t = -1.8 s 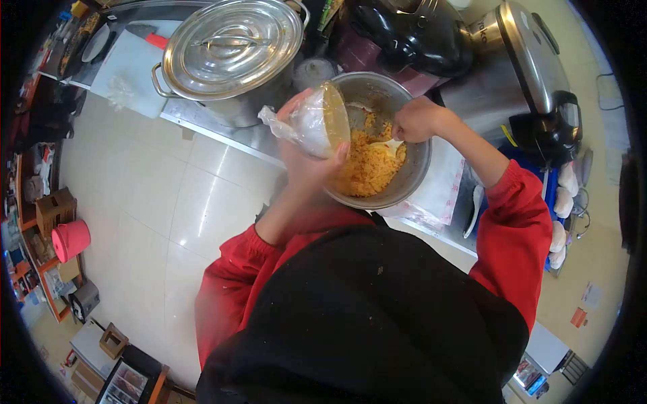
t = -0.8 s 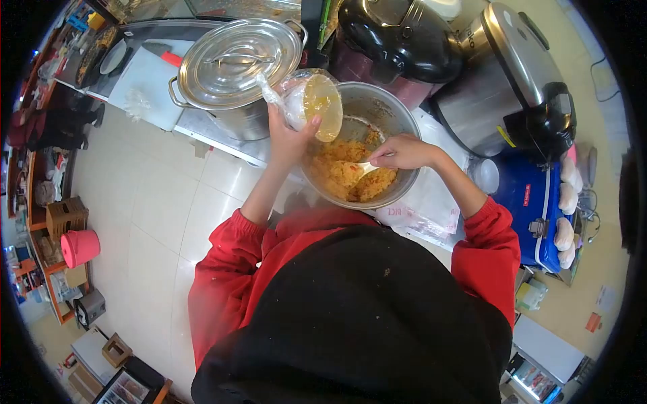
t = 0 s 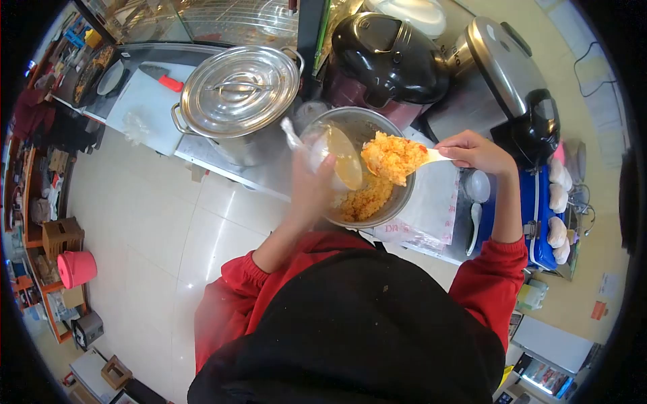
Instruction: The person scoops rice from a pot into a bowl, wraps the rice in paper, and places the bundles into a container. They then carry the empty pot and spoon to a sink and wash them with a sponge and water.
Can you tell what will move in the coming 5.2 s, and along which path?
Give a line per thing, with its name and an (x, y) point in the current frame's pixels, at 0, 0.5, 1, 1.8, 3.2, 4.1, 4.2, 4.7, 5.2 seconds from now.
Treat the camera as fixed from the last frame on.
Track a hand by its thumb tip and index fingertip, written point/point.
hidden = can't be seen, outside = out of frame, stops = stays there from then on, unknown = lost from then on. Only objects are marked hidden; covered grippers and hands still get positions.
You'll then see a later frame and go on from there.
small white bowl covered in clear plastic: (335, 158) (365, 163) (335, 129) (331, 132) (334, 134) (356, 149) (354, 148) (341, 142) (346, 141)
cream plastic rice paddle: (414, 157) (382, 163) hidden hidden (407, 177) (391, 151) (368, 159) (381, 165) (363, 154)
portion of orange rice: (393, 158) (364, 143) (334, 129) (331, 131) (334, 134) (355, 150) (351, 150) (338, 142) (343, 142)
left hand: (331, 157)/(317, 137) (351, 137)/(373, 138) (302, 115)/(325, 110) (301, 122)/(323, 115) (303, 126)/(319, 117) (347, 134)/(356, 127) (348, 133)/(356, 126) (337, 137)/(333, 119) (331, 128)/(340, 114)
right hand: (442, 152)/(434, 156) (418, 207)/(405, 175) (362, 174)/(356, 167) (362, 169)/(350, 162) (432, 174)/(421, 180) (416, 202)/(412, 162) (399, 209)/(389, 168) (412, 180)/(399, 192) (393, 170)/(387, 181)

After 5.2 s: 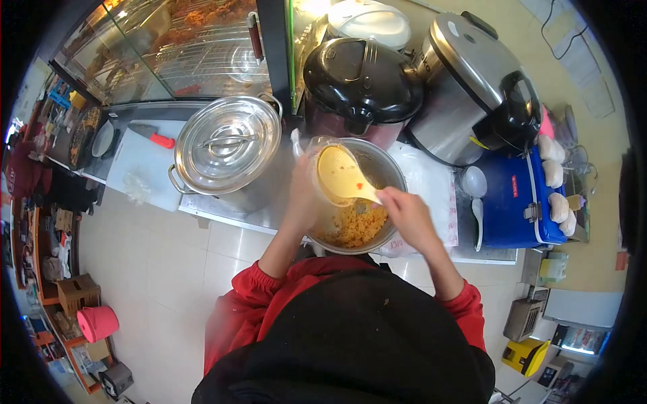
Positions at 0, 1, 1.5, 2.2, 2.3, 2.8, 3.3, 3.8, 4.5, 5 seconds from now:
small white bowl covered in clear plastic: (335, 175) (323, 190) (302, 191) (446, 275) (453, 272) (487, 223) (468, 232) (475, 231) stops
cream plastic rice paddle: (354, 182) (362, 185) (355, 190) (345, 197) stops
portion of orange rice: (332, 177) (323, 190) (305, 191) (449, 274) (456, 272) (488, 223) (470, 232) (477, 231) stops
left hand: (318, 166)/(324, 150) (299, 181)/(305, 166) (285, 184)/(299, 168) (439, 287)/(434, 227) (453, 275)/(454, 229) (434, 249)/(430, 223) (460, 257)/(456, 209) (466, 245)/(471, 208) (419, 247)/(425, 222) (414, 246)/(418, 236)
right hand: (382, 195)/(379, 205) (390, 192)/(387, 213) (367, 187)/(364, 178) (459, 257)/(439, 247) (471, 260)/(455, 248) (498, 219)/(485, 208) (477, 223)/(465, 215) (489, 238)/(474, 232) (574, 233)/(583, 228) (566, 174)/(578, 167)

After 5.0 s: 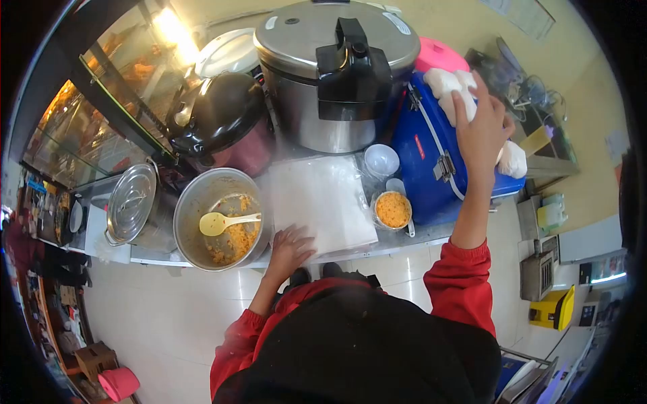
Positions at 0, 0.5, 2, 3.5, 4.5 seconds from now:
small white bowl covered in clear plastic: (392, 210) (392, 210) (392, 210) (392, 210) (378, 237)
portion of orange rice: (392, 210) (392, 210) (392, 210) (392, 210) (378, 237)
left hand: (310, 251)/(312, 239) (312, 251)/(311, 241) (319, 264)/(322, 252) (299, 234)/(295, 206) (380, 262)/(364, 200)
right hand: (455, 95)/(475, 77) (366, 153)/(369, 139) (317, 252)/(319, 246) (320, 234)/(321, 215) (403, 221)/(377, 215)

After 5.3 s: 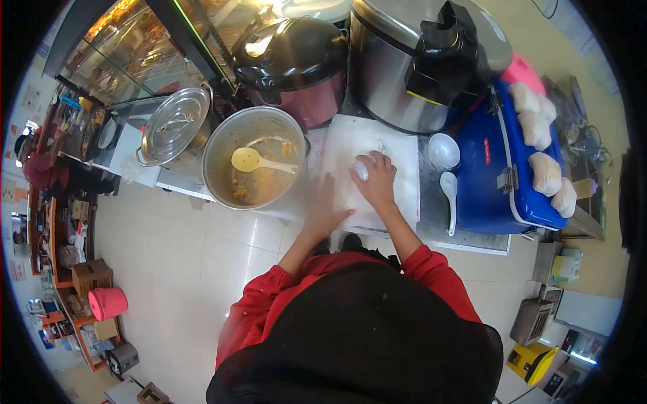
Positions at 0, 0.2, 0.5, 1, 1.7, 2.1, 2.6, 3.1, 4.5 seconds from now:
small white bowl covered in clear plastic: (368, 170) (403, 167) (439, 205) stops
portion of orange rice: (381, 185) (369, 174) (369, 174) (369, 174) hidden hidden hidden hidden hidden
left hand: (352, 212)/(333, 178) (342, 230)/(342, 192) (324, 222)/(333, 206) (318, 210)/(326, 200) (336, 158)/(331, 156) (359, 187)/(359, 166) (379, 199)/(371, 168) (360, 189)/(361, 168) (376, 203)/(368, 171)
right hand: (353, 172)/(359, 159) (410, 153)/(406, 150) (431, 205)/(436, 187) (407, 225)/(404, 212) (415, 172)/(416, 162) (408, 155)/(413, 145) (370, 142)/(374, 135) (379, 179)/(375, 170) (375, 149)/(372, 146)

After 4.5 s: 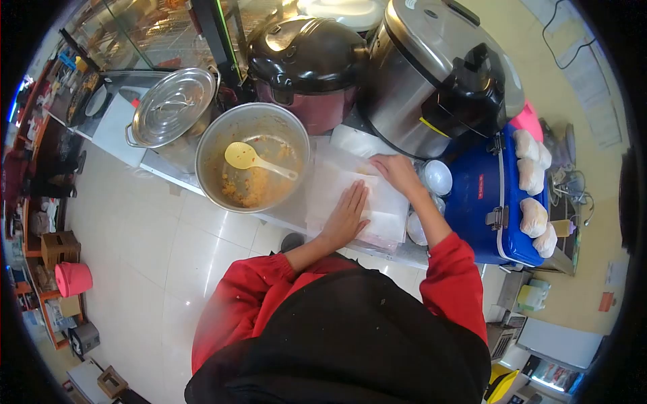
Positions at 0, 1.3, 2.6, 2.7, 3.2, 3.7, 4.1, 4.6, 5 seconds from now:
white wrapping paper sheet: (359, 192) (362, 191) (361, 186) (359, 184) (396, 201) (574, 223) (541, 192) (539, 179) (539, 179)
left hand: (369, 221)/(367, 188) (344, 189)/(343, 182) (346, 209)/(345, 204) (346, 209)/(346, 202) (381, 187)/(396, 185) (584, 230)/(586, 204) (552, 181)/(561, 170) (557, 170)/(561, 149) (543, 158)/(545, 132)
right hand: (376, 168)/(373, 163) (381, 200)/(391, 195) (358, 188)/(369, 184) (353, 182)/(367, 182) (382, 209)/(412, 179) (583, 240)/(588, 208) (552, 181)/(543, 179) (567, 171)/(561, 167) (563, 190)/(561, 185)

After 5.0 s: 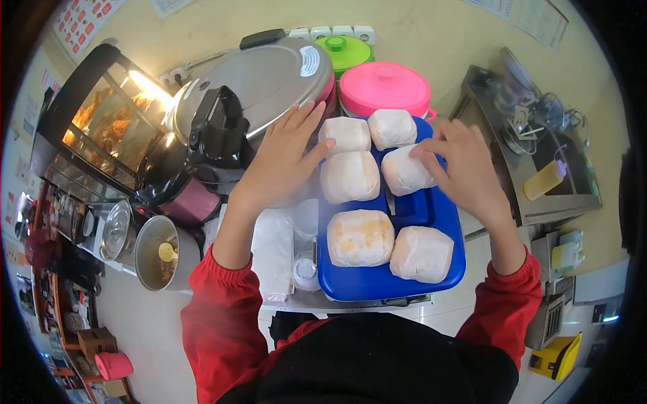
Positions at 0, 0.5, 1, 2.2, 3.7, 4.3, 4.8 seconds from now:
small white bowl covered in clear plastic: (306, 273) (306, 273) (306, 273) (190, 301) (175, 274) (170, 268) (165, 264)
cream plastic rice paddle: (169, 252) (169, 252) (169, 252) (169, 252) (164, 252) (152, 255) (167, 236)
left hand: (330, 146)/(321, 106) (288, 175)/(281, 132) (250, 244)/(249, 199) (127, 289)/(144, 273) (147, 267)/(141, 263) (142, 272)/(140, 267) (138, 269)/(134, 264)
right hand: (425, 156)/(425, 148) (363, 165)/(359, 160) (451, 252)/(442, 240) (140, 256)/(143, 252) (170, 258)/(172, 252) (158, 259)/(161, 257) (173, 242)/(175, 238)

